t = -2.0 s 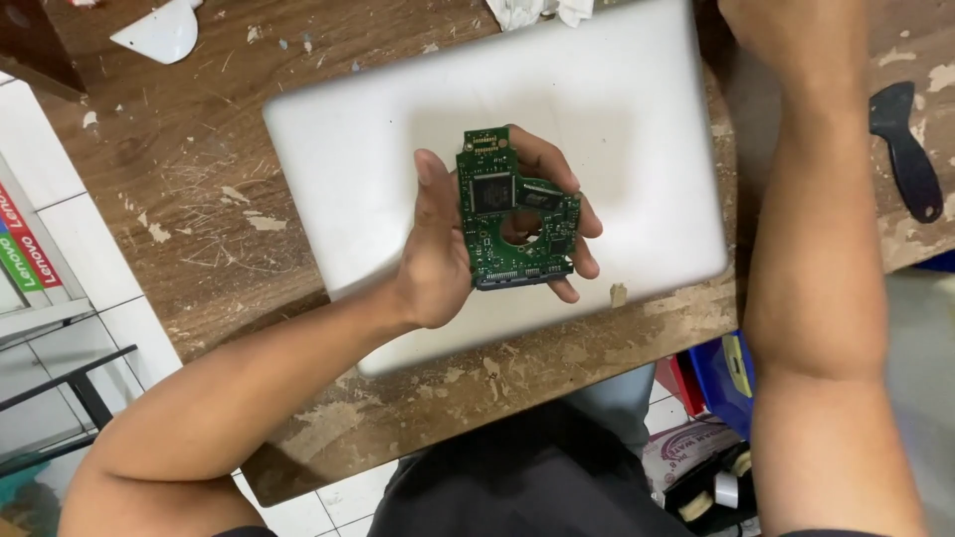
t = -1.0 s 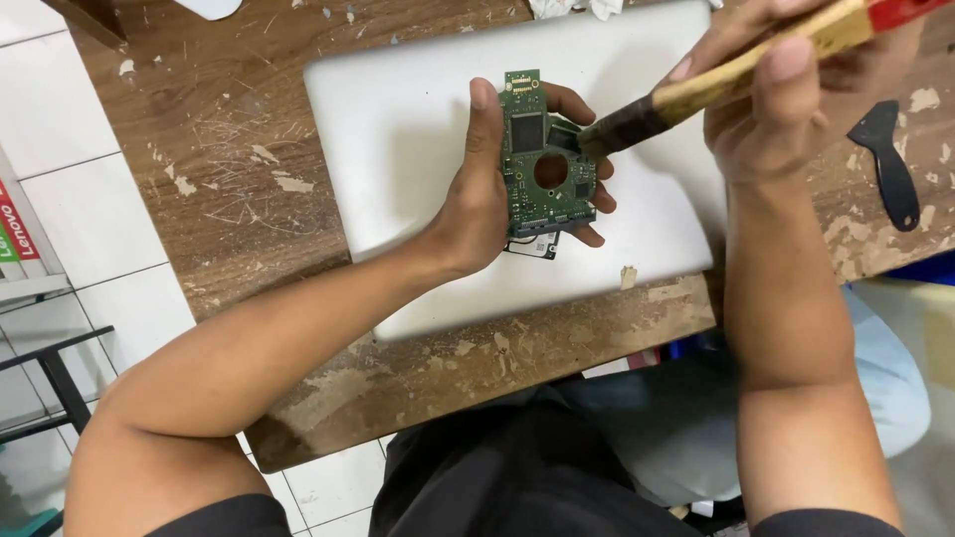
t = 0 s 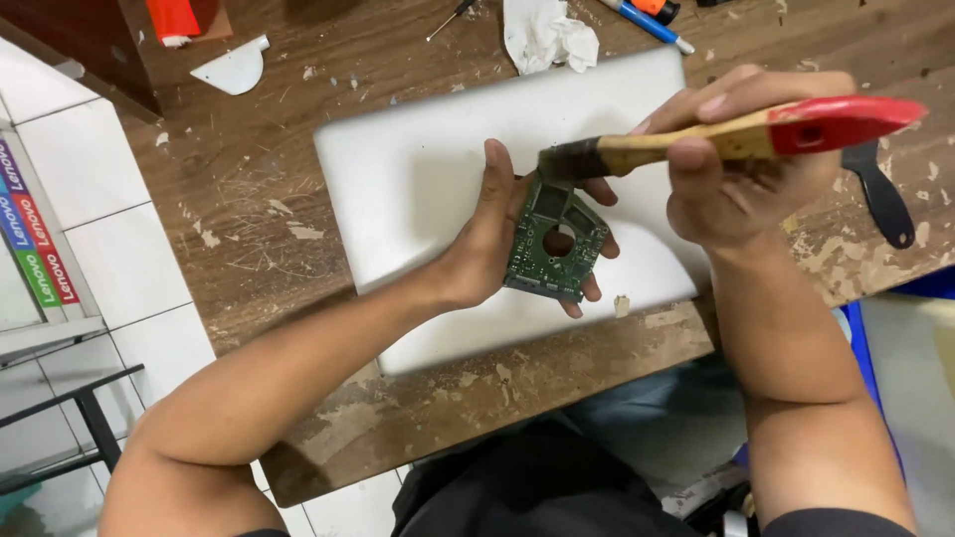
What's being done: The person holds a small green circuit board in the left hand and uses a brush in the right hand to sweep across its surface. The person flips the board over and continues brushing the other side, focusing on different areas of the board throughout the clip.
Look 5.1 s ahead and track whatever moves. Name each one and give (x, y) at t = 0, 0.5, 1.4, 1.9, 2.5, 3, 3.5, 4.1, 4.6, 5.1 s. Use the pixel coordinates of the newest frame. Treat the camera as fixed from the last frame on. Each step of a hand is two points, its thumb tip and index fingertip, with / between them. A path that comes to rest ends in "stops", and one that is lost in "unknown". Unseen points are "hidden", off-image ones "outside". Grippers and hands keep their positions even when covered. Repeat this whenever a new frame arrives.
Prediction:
wooden brush with red-tipped handle: (724, 142) (790, 99) (707, 234) (728, 205) (721, 203) (730, 217) (714, 210) (710, 254) (678, 273) (733, 198)
left hand: (488, 149)/(611, 202) (492, 139)/(613, 205) (476, 175)/(596, 214) (477, 177)/(592, 236) (475, 174)/(594, 237) (476, 171)/(594, 231) (478, 173)/(594, 223) (477, 176)/(590, 221) (479, 177)/(581, 172) (478, 166)/(599, 207)
right hand: (721, 135)/(740, 102) (814, 156)/(821, 63) (584, 233)/(638, 191) (584, 195)/(618, 169) (578, 182)/(609, 162) (573, 193)/(602, 177) (574, 187)/(602, 173) (559, 230)/(588, 207) (545, 235)/(572, 214) (570, 196)/(595, 175)

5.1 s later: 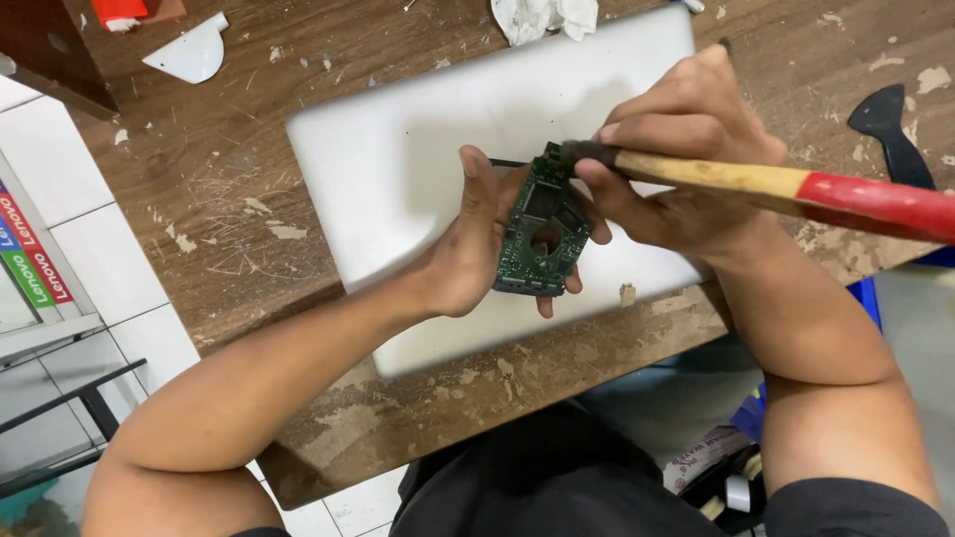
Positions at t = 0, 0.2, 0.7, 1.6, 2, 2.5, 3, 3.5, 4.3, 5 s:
small green circuit board: (543, 225) (534, 219) (525, 209) (527, 209) stops
wooden brush with red-tipped handle: (754, 180) (689, 242) (679, 261) (660, 283) (679, 284) (731, 214) (748, 204) (725, 195) (731, 207) (715, 207)
left hand: (467, 160)/(602, 192) (460, 152)/(601, 189) (449, 143)/(586, 165) (449, 143)/(584, 181) (450, 138)/(589, 186) (446, 131)/(597, 180) (446, 132)/(592, 169) (449, 136)/(595, 173) (451, 135)/(596, 172) (448, 134)/(597, 164)
right hand: (570, 182)/(597, 158) (548, 218)/(572, 195) (518, 271)/(536, 232) (521, 287)/(535, 267) (532, 253)/(544, 241) (567, 206)/(590, 198) (566, 189)/(585, 177) (559, 192)/(580, 186) (558, 195)/(577, 186) (566, 204)/(592, 203)

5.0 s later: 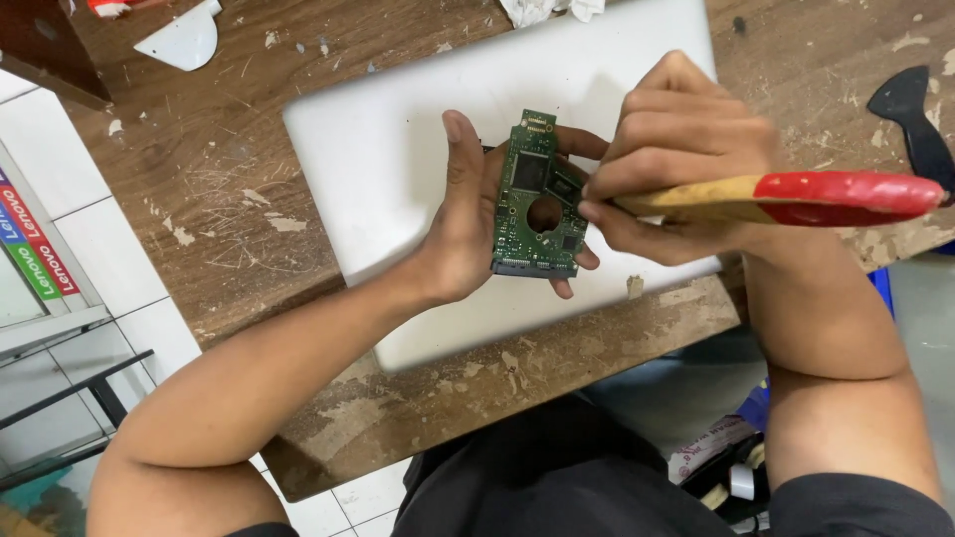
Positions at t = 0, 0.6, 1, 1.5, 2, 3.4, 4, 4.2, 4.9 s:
wooden brush with red-tipped handle: (728, 198) (750, 201) (694, 259) (744, 226) (705, 264) (701, 264) (680, 276) (687, 272) (735, 248)
left hand: (448, 123)/(604, 154) (445, 121)/(603, 160) (446, 124)/(599, 172) (447, 125)/(599, 168) (449, 130)/(585, 165) (457, 152)/(601, 191) (463, 146)/(599, 194) (460, 145)/(600, 189) (455, 135)/(607, 176)
right hand: (571, 196)/(598, 194) (566, 205)/(585, 195) (560, 266)/(580, 258) (547, 232)/(564, 209) (541, 276)/(552, 257) (534, 324)/(526, 267) (538, 282)/(556, 265) (540, 284)/(559, 264) (564, 257)/(593, 240)

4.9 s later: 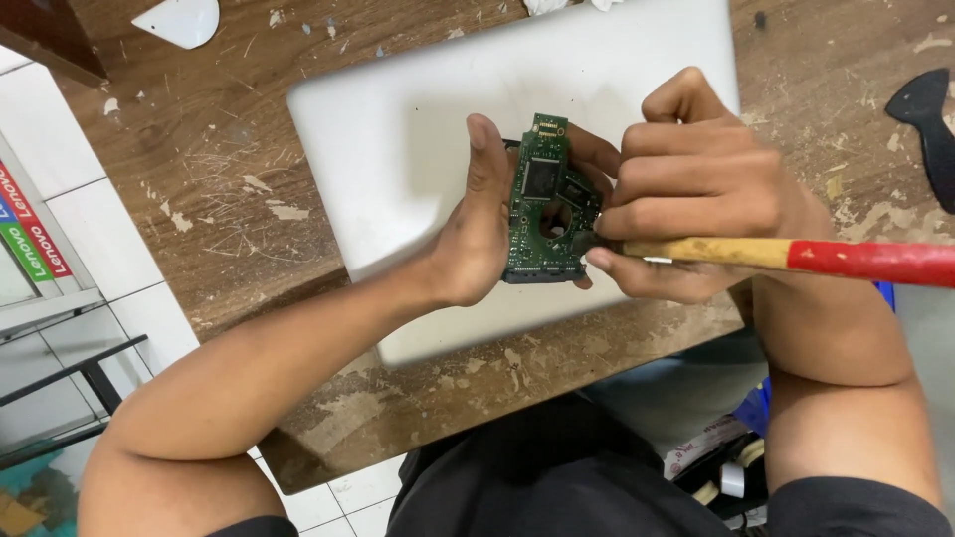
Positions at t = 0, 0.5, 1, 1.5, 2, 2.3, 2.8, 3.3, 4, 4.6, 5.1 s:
small green circuit board: (548, 204) (548, 200) (546, 205) (548, 208) (547, 203) (547, 205) (547, 202) (545, 206) (542, 208) (545, 215) (552, 230)
wooden brush with red-tipped handle: (754, 252) (759, 209) (765, 177) (780, 180) (778, 163) (777, 159) (780, 152) (779, 194) (727, 243) (799, 217) (789, 262)
left hand: (470, 127)/(622, 174) (470, 120)/(617, 166) (470, 124)/(614, 155) (476, 131)/(618, 149) (473, 129)/(618, 147) (474, 127)/(616, 146) (474, 128)/(614, 144) (473, 129)/(598, 167) (478, 143)/(603, 178) (477, 151)/(623, 162) (480, 176)/(634, 164)
right hand: (575, 257)/(605, 240) (588, 185)/(621, 177) (581, 192)/(621, 186) (579, 193)/(607, 169) (584, 171)/(615, 159) (582, 178)/(613, 168) (577, 188)/(602, 170) (569, 221)/(587, 205) (541, 250)/(556, 216) (581, 238)/(592, 202) (595, 247)/(603, 197)

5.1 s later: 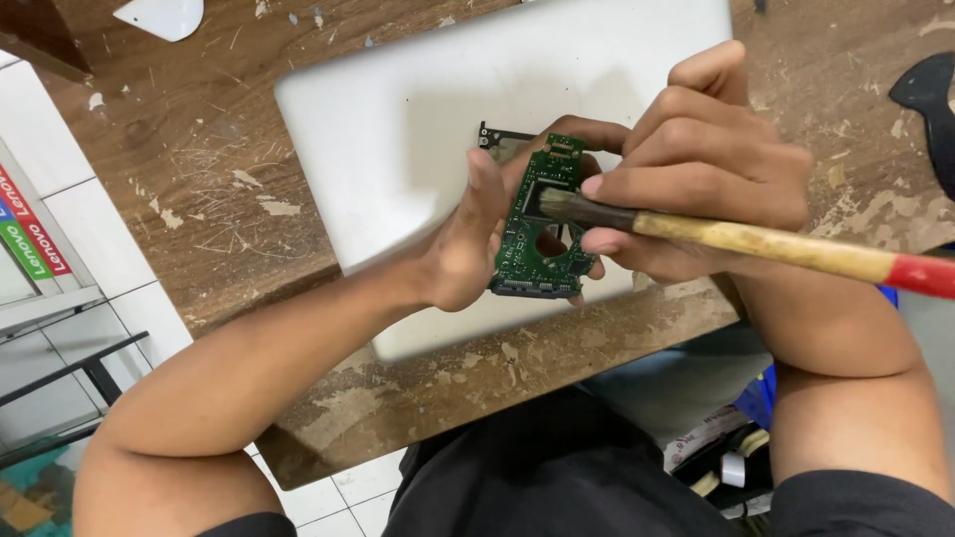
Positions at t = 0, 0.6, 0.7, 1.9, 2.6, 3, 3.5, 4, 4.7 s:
small green circuit board: (548, 221) (549, 218) (549, 219) (553, 245) (551, 210) stops
wooden brush with red-tipped handle: (791, 252) (774, 249) (798, 241) (849, 120) (833, 158) (787, 192) (774, 218) (756, 249) (769, 250)
left hand: (470, 165)/(632, 153) (484, 157)/(632, 151) (481, 159)/(637, 152) (472, 204)/(657, 182) (473, 138)/(631, 153) (473, 134)/(624, 146) (476, 141)/(621, 152) (478, 136)/(621, 150) (473, 134)/(622, 154)
right hand: (592, 239)/(600, 187) (575, 228)/(588, 188) (595, 210)/(611, 182) (752, 116)/(728, 88) (665, 161)/(668, 166) (581, 202)/(593, 165) (558, 235)/(575, 178) (555, 243)/(560, 189) (563, 237)/(566, 183)

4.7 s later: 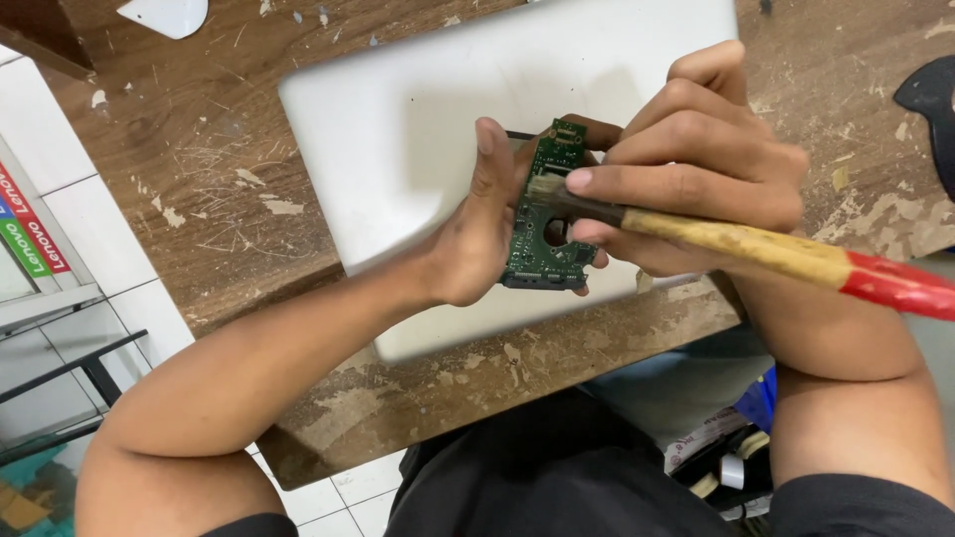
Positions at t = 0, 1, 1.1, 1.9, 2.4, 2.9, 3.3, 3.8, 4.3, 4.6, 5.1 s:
wooden brush with red-tipped handle: (776, 252) (730, 264) (745, 255) (784, 244) (823, 214) (764, 242) (772, 236) (793, 224) (795, 191) (792, 175) (794, 204)
left hand: (479, 134)/(627, 155) (478, 126)/(609, 174) (480, 128)/(605, 169) (478, 126)/(621, 155) (472, 122)/(632, 149) (470, 121)/(625, 140) (468, 114)/(620, 138) (471, 119)/(625, 145) (475, 124)/(622, 145) (476, 125)/(625, 146) (476, 124)/(612, 145)
right hand: (567, 238)/(571, 184) (551, 266)/(554, 233) (558, 242)/(565, 209) (575, 260)/(585, 233) (603, 198)/(614, 179) (579, 254)/(598, 242) (583, 197)/(607, 190) (598, 189)/(613, 170) (583, 181)/(605, 170) (601, 173)/(642, 186) (579, 188)/(604, 146)

